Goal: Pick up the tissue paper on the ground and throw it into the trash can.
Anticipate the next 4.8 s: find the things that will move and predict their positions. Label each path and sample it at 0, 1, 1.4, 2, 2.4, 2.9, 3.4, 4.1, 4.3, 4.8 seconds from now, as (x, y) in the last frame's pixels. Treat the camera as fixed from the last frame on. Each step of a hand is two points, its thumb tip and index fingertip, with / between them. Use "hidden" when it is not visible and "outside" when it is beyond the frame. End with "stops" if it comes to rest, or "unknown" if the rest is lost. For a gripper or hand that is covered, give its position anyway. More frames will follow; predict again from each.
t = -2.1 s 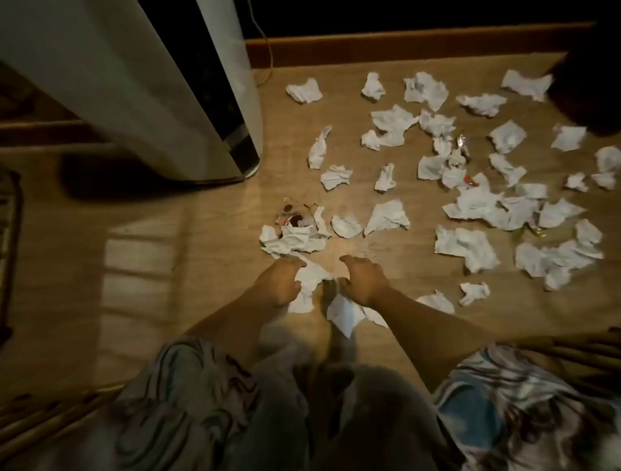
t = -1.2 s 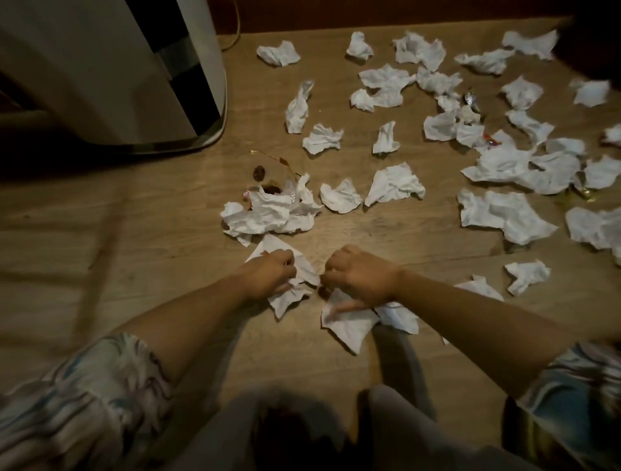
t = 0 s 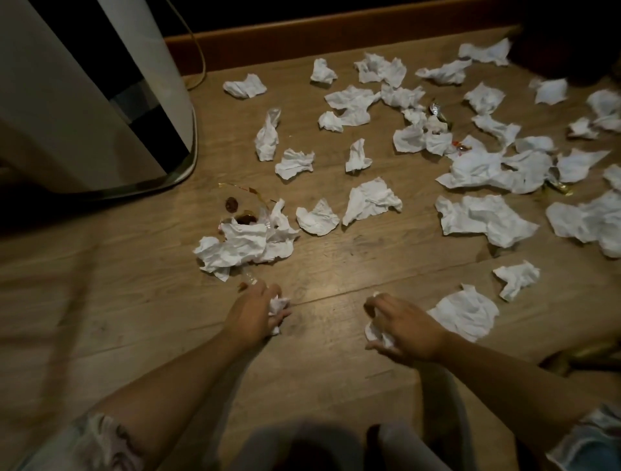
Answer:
large white tissue: (278, 311) (191, 252) (194, 248) (153, 52) hidden hidden hidden outside outside outside
white tissue: (374, 306) (315, 204) (307, 230) (345, 17) hidden hidden hidden outside outside outside
rounded crumpled tissue: (317, 218) (315, 226) (320, 249) hidden hidden hidden hidden hidden hidden hidden
left hand: (290, 315)/(281, 300) (196, 260)/(190, 241) (209, 259)/(206, 264) (185, 63)/(157, 86) unknown
right hand: (367, 342)/(371, 327) (292, 206)/(305, 196) (302, 243)/(305, 227) (323, 36)/(327, 44) unknown

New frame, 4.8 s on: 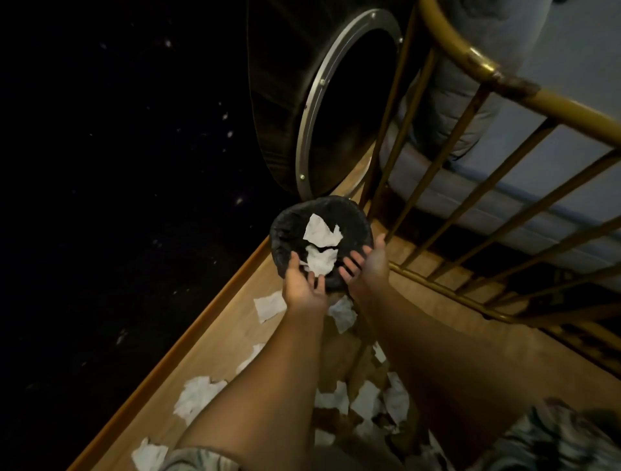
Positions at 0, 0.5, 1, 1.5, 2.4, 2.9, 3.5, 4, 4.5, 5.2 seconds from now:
left hand: (300, 253)/(302, 259) (365, 440)/(347, 406) outside outside outside outside outside outside outside outside
right hand: (374, 235)/(358, 246) (411, 382)/(401, 380) outside outside outside outside outside outside outside outside

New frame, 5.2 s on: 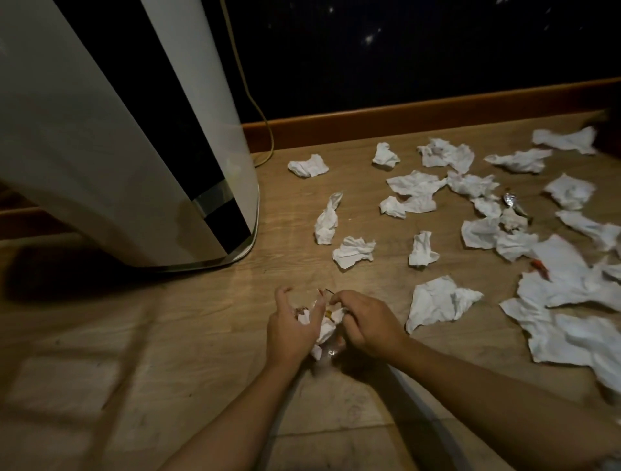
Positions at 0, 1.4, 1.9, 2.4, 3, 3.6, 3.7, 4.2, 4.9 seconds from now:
large crumpled tissue: (333, 320) (526, 355) (483, 320) outside hidden hidden hidden outside outside
clear plastic wrapper with tissue: (315, 328) (406, 308) (433, 295) (524, 176) hidden hidden hidden outside outside
wide crumpled tissue: (441, 302) (441, 302) (456, 303) (590, 184) hidden hidden hidden outside outside
left hand: (322, 301)/(298, 289) (463, 337)/(449, 282) (471, 290)/(451, 285) outside/(608, 54) unknown
right hand: (340, 312)/(328, 301) (522, 349)/(539, 324) (494, 293)/(492, 306) outside unknown

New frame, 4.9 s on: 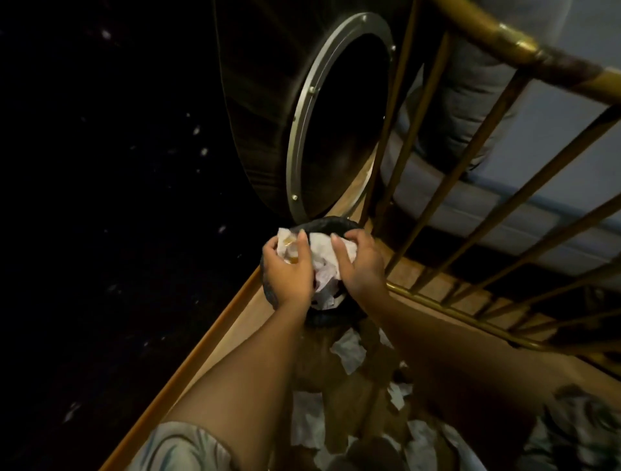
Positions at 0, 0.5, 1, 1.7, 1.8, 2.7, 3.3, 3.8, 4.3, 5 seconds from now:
large crumpled tissue: (337, 254) (330, 271) (330, 271) (330, 271) (330, 271) hidden hidden hidden hidden hidden
clear plastic wrapper with tissue: (296, 253) (298, 271) (298, 271) (298, 271) (298, 271) hidden hidden hidden hidden hidden
wide crumpled tissue: (322, 282) (341, 295) hidden hidden hidden hidden hidden hidden hidden hidden
left hand: (302, 231)/(283, 235) (325, 273)/(310, 269) outside outside outside outside outside outside outside outside
right hand: (335, 235)/(343, 234) (377, 277)/(367, 276) outside outside outside outside outside outside outside outside

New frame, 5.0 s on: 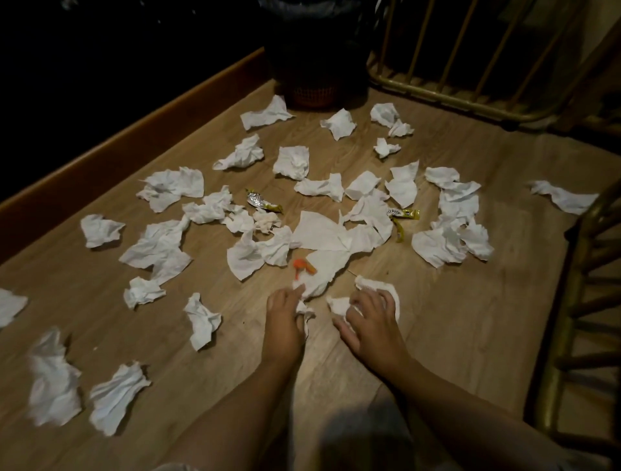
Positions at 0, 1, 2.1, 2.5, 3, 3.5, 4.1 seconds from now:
flat white tissue: (304, 313) (294, 322) hidden hidden hidden hidden hidden
large crumpled tissue: (367, 299) (362, 312) hidden hidden hidden hidden hidden
white tissue: (313, 277) (290, 311) hidden hidden hidden hidden hidden
orange candy wrapper: (303, 266) hidden (125, 387) (138, 393) (67, 313) (2, 123) outside
crumpled white tissue: (118, 396) (118, 396) (129, 381) (140, 387) (56, 309) outside outside
small crumpled tissue: (202, 320) (202, 320) (198, 321) (211, 317) (152, 303) (74, 102) outside
left hand: (300, 311)/(304, 283) (297, 312)/(297, 291) (129, 389)/(111, 371) (126, 402)/(127, 393) (51, 305)/(65, 317) outside outside
right hand: (340, 317)/(349, 319) (354, 307)/(349, 295) (174, 325)/(166, 304) (190, 345)/(194, 310) (111, 316)/(119, 315) (41, 77)/(41, 71) outside

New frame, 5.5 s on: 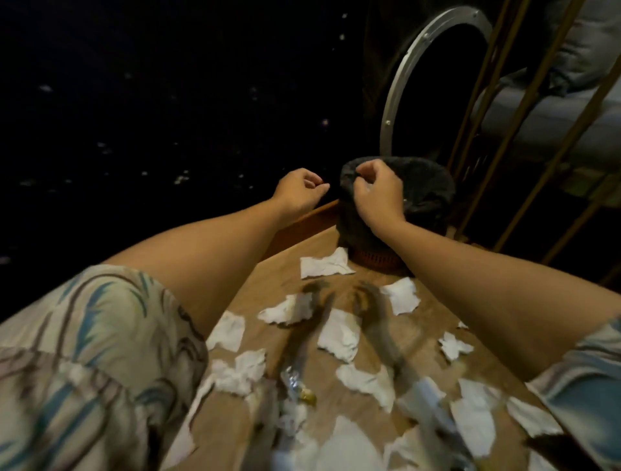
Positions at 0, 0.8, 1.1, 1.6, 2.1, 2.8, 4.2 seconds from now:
small crumpled tissue: outside outside outside outside (131, 404) (130, 453) hidden
large white tissue: (167, 415) (167, 415) (167, 415) (167, 415) (167, 415) (183, 411) hidden
small crumpled tissue: (120, 372) (120, 372) (120, 372) (120, 372) (120, 372) (120, 372) (123, 424)
left hand: (328, 185)/(321, 181) outside/(7, 445) outside outside outside outside/(58, 469) (140, 417)/(133, 418)
right hand: (360, 178)/(358, 170) (55, 452)/(67, 404) outside outside (138, 389)/(128, 387) (130, 459)/(129, 442) (155, 434)/(149, 429)

